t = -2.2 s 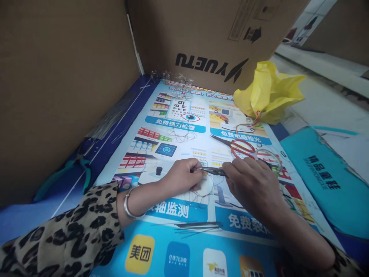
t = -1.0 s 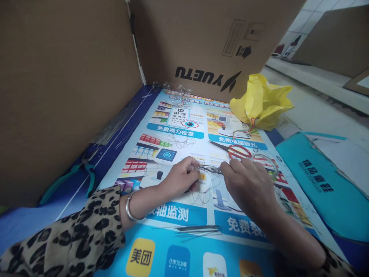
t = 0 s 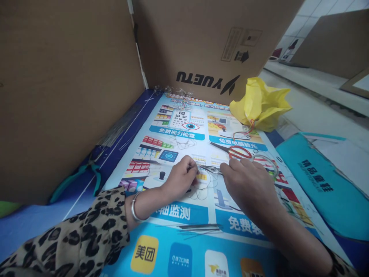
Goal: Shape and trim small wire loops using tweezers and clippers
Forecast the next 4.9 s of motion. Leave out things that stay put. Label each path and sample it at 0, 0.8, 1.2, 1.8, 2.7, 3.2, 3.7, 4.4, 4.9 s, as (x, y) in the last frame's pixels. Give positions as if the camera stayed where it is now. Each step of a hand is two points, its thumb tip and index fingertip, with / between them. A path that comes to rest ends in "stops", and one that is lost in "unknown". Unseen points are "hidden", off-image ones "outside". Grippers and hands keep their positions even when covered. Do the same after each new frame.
small needle-nose pliers: (217, 170) (217, 169) (216, 169) (216, 170) (219, 174) (218, 177) (218, 179) (219, 179) (225, 174)
linked thin wire loop assembly: (204, 182) (203, 180) (203, 182) (202, 182) (199, 189) stops
left hand: (197, 168)/(196, 170) (202, 166)/(201, 171) (202, 167)/(198, 176) (199, 169)/(198, 176) (201, 172)/(199, 178) (200, 176)/(200, 181) (199, 177)/(198, 184) (201, 177)/(200, 184) (204, 175)/(206, 181)
right hand: (229, 170)/(227, 174) (227, 169)/(227, 173) (226, 171)/(226, 173) (225, 171)/(225, 172) (230, 171)/(227, 169) (229, 175)/(226, 173) (229, 175)/(231, 181) (228, 175)/(229, 181) (233, 172)/(238, 177)

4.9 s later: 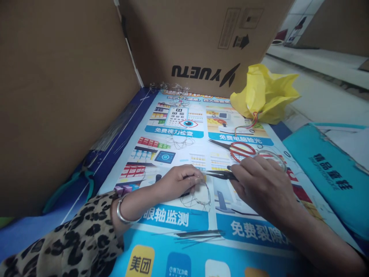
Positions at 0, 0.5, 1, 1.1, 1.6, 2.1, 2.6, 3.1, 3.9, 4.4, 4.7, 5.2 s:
small needle-nose pliers: (225, 175) (222, 180) (221, 183) (221, 183) (219, 186) (219, 186) (217, 184) (221, 181) (218, 183) stops
linked thin wire loop assembly: (199, 194) (200, 197) (199, 199) (199, 200) (196, 204) (197, 204) (197, 199) (198, 195) (200, 197) stops
left hand: (202, 178)/(204, 184) (203, 180)/(204, 183) (200, 182)/(204, 186) (200, 182)/(203, 188) (199, 185)/(202, 193) (197, 186)/(200, 194) (200, 183)/(202, 190) (200, 180)/(204, 182) (198, 182)/(201, 187) (198, 182)/(198, 189) stops
right hand: (235, 174)/(240, 179) (231, 178)/(234, 182) (230, 180)/(232, 185) (229, 180)/(232, 185) (227, 181)/(232, 187) (224, 182)/(230, 188) (220, 183)/(224, 185) (222, 180)/(224, 181) (228, 181)/(231, 186) (228, 182)/(228, 186) stops

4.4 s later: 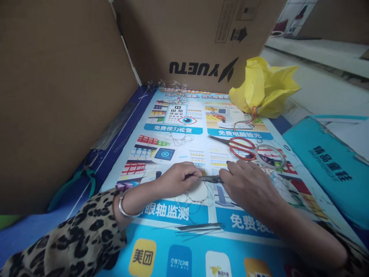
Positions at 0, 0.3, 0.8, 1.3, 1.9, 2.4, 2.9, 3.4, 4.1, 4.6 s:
small needle-nose pliers: (216, 179) (216, 179) (216, 179) (217, 178) (218, 176) (218, 175) (222, 166) (225, 160) (226, 162) (218, 175)
linked thin wire loop assembly: (198, 193) (199, 194) (198, 193) (198, 190) (198, 189) (200, 188) (194, 175) (194, 172) (192, 172) (190, 178)
left hand: (198, 177)/(197, 184) (197, 178)/(198, 185) (196, 178)/(196, 184) (197, 176)/(201, 180) (196, 175)/(200, 177) (198, 174)/(201, 178) (189, 163)/(192, 165) (188, 160)/(189, 154) (185, 157)/(185, 158) (173, 198)/(175, 204)
right hand: (227, 176)/(227, 180) (227, 177)/(227, 181) (227, 177)/(227, 181) (217, 179)/(221, 180) (218, 178)/(223, 179) (225, 173)/(228, 177) (221, 169)/(226, 167) (222, 163)/(224, 160) (222, 164)/(221, 160) (218, 178)/(214, 175)

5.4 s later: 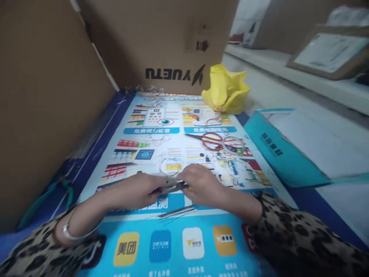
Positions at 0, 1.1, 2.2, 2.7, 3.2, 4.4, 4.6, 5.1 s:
small needle-nose pliers: (179, 185) (177, 195) (227, 147) (238, 138) (235, 143) (265, 173) (260, 175) (251, 168)
right hand: (183, 187)/(178, 181) (185, 187)/(185, 188) (233, 149)/(230, 150) (232, 142)/(233, 146) (233, 144)/(231, 146) (268, 177)/(259, 171) (265, 179)/(257, 173) (251, 177)/(251, 181)

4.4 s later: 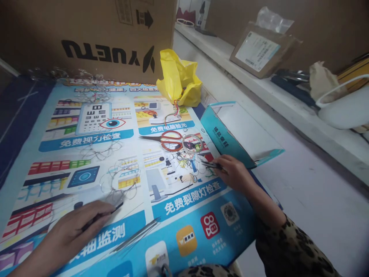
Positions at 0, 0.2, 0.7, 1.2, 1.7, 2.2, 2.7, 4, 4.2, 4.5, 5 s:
small needle-nose pliers: (214, 165) (211, 169) (204, 164) (209, 160) (203, 154) (142, 162) (140, 155) (141, 157) (142, 158) (145, 156) (142, 161)
linked thin wire loop assembly: (120, 185) (119, 184) (119, 184) (122, 184) (117, 185) (119, 185) (117, 185) (112, 186) (112, 188) (110, 188) (113, 191)
left hand: (109, 221)/(117, 209) (107, 221)/(116, 207) (109, 220)/(116, 210) (109, 218)/(117, 207) (105, 209)/(110, 201) (124, 182)/(133, 181) (116, 167)/(118, 173) (104, 160)/(107, 165) (97, 157)/(100, 162) (95, 159)/(96, 165) (103, 162)/(99, 166)
right hand: (216, 169)/(211, 164) (214, 171)/(209, 167) (204, 172)/(205, 175) (210, 164)/(209, 165) (201, 166)/(201, 169) (140, 179)/(143, 179) (127, 168)/(133, 166) (133, 164)/(136, 162) (145, 155)/(141, 151) (148, 152)/(144, 149) (147, 157)/(140, 153)

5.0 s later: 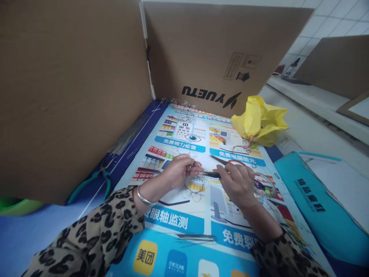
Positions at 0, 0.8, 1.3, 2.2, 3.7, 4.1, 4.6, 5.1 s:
small needle-nose pliers: (215, 175) (214, 177) (214, 177) (215, 181) (208, 183) (208, 181) (216, 177) (214, 177)
left hand: (196, 162)/(193, 163) (198, 166)/(194, 167) (199, 162)/(195, 166) (203, 165)/(203, 170) (203, 167)/(198, 170) (202, 166)/(200, 173) (201, 167)/(200, 171) (202, 173)/(202, 176)
right hand: (220, 173)/(216, 168) (219, 175)/(214, 170) (218, 174)/(216, 171) (214, 181)/(215, 184) (213, 178)/(211, 175) (213, 180)/(213, 182) (217, 178)/(219, 180) (217, 178)/(220, 179)

